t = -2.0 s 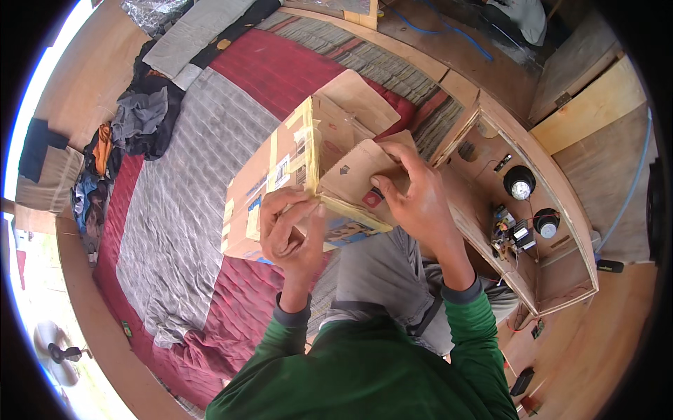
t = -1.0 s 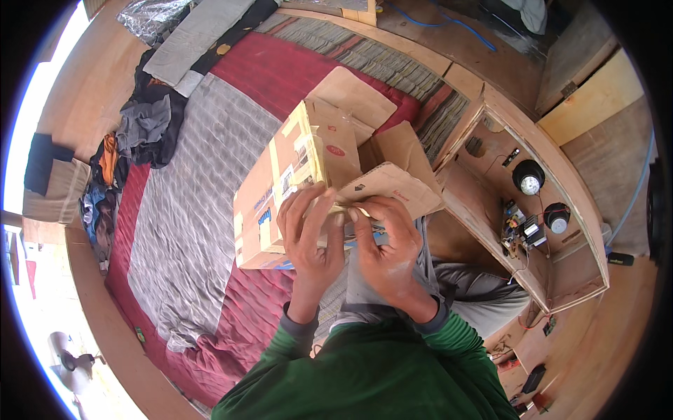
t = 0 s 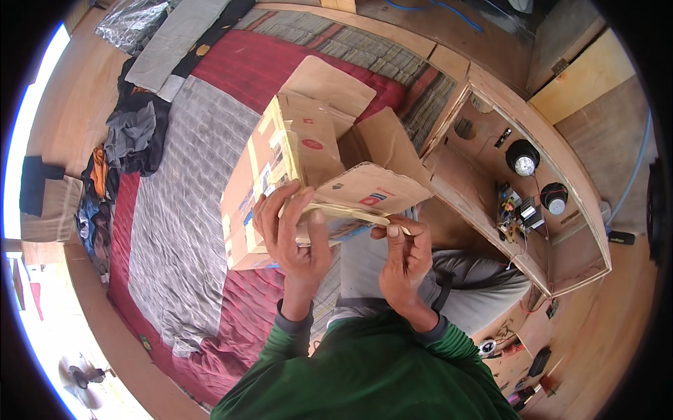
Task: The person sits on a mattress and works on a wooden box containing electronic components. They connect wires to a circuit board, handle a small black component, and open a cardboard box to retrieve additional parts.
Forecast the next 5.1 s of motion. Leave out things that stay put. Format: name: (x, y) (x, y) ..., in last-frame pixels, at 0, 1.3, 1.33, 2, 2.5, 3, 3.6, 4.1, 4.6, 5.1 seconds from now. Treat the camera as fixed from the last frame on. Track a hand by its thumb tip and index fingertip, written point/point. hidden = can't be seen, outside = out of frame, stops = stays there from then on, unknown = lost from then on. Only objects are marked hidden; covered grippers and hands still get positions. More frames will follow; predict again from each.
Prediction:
open cardboard box: (313, 168) (333, 177) (334, 177) (325, 183) (329, 181) (329, 179) (320, 190) stops
strip of yellowish tape: (357, 215) (422, 241) (422, 241) (418, 232) (399, 217) (395, 238) (441, 266) (517, 293) (482, 293) (484, 291)
left hand: (316, 213)/(309, 191) (305, 203)/(288, 179) (306, 203)/(289, 178) (342, 208)/(318, 199) (348, 182)/(311, 162) (344, 174)/(309, 154) (435, 266)/(436, 258) (379, 269)/(388, 261) (386, 266)/(397, 266) (394, 281)/(392, 272)
right hand: (393, 230)/(392, 224) (465, 264)/(459, 262) (466, 262)/(459, 261) (469, 249)/(465, 239) (414, 232)/(421, 223) (407, 238)/(409, 235) (446, 273)/(452, 268) (519, 294)/(523, 289) (492, 288)/(495, 284) (499, 283)/(501, 280)

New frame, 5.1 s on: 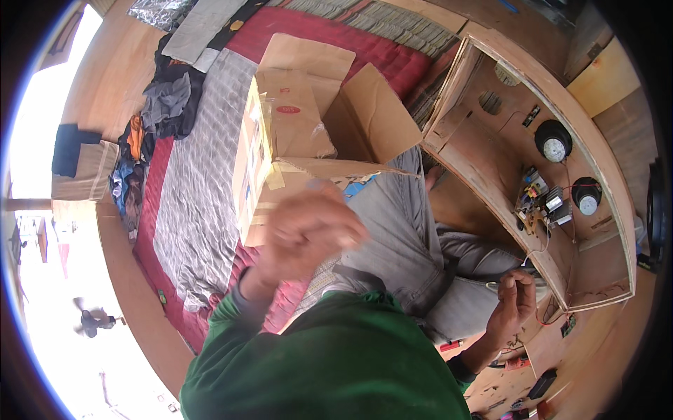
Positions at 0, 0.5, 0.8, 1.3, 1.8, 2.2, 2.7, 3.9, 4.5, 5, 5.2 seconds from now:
strip of yellowish tape: (492, 285) (498, 293) (496, 300) (483, 296) (465, 291) (456, 292) (485, 282) (507, 141) (510, 142) stops
small scrap of tape: hidden (336, 95) (360, 94) hidden hidden hidden hidden hidden hidden hidden hidden
left hand: (358, 235)/(361, 227) (328, 92)/(321, 84) (322, 97)/(331, 90) (439, 285)/(461, 250) (443, 291)/(460, 275) (436, 281)/(436, 278) (467, 268)/(466, 266) (493, 152)/(495, 146) (505, 146)/(504, 142) stops
right hand: (509, 278)/(512, 275) (515, 286)/(516, 283) (517, 292)/(517, 289) (476, 275)/(499, 255) (445, 289)/(479, 256) (435, 295)/(461, 260) (464, 284)/(489, 244) (510, 141)/(514, 140) (513, 142)/(514, 148) stops

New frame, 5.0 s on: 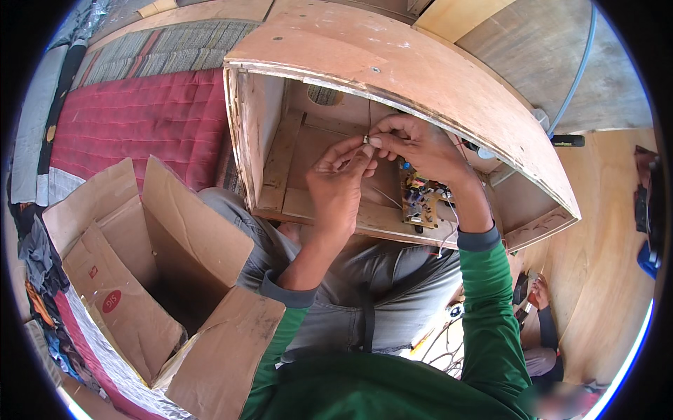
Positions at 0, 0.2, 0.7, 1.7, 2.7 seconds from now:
strip of yellowish tape: (369, 141) (371, 144) (372, 144) (377, 140) (382, 147)
right hand: (372, 140)/(372, 143) (372, 145)/(372, 145) (379, 145)/(375, 139) (381, 141)/(379, 140) (393, 148)/(390, 126)

